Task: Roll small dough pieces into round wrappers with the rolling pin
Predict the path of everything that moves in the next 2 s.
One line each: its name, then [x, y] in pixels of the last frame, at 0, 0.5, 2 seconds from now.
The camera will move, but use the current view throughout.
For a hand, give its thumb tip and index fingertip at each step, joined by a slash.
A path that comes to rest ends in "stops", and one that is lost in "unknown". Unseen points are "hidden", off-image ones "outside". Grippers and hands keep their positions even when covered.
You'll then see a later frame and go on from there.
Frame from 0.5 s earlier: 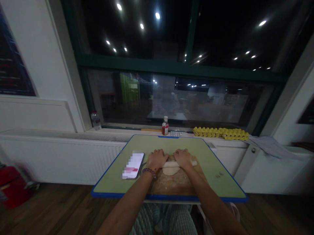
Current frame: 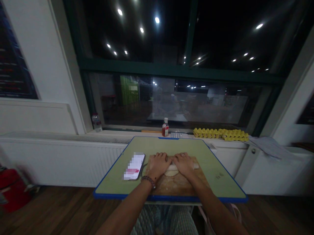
left hand: [169, 160]/[168, 160] [171, 164]/[171, 162] [173, 161]/[170, 151]

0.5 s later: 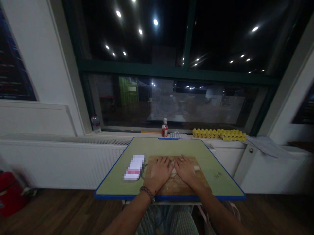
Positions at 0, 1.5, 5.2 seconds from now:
wooden rolling pin: [177, 170] [177, 168] [176, 162]
left hand: [172, 164]/[171, 162] [173, 161]/[170, 152] [169, 156]/[165, 156]
right hand: [176, 162]/[175, 161] [175, 161]/[172, 160] [175, 152]/[178, 150]

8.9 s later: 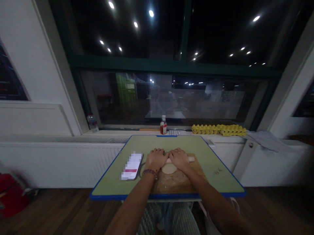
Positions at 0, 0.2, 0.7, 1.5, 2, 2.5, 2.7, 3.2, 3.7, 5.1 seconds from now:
wooden rolling pin: [174, 160] [175, 160] [175, 159] [177, 152] stops
flat round dough piece: [169, 168] [169, 168] [169, 168] [172, 166] [172, 165] [172, 166] [173, 166] [170, 158] [171, 155] [173, 158]
left hand: [166, 155]/[165, 156] [167, 156]/[165, 156] [166, 154]/[167, 151] [175, 174]/[177, 162] [175, 170]/[177, 162] unknown
right hand: [171, 155]/[171, 156] [171, 156]/[170, 156] [169, 163]/[169, 159] [176, 153]/[176, 151] [177, 153]/[176, 151] [176, 153]/[176, 151] [176, 153]/[176, 151] [176, 154]/[176, 151] [177, 153]/[176, 151] [179, 154]/[176, 152]

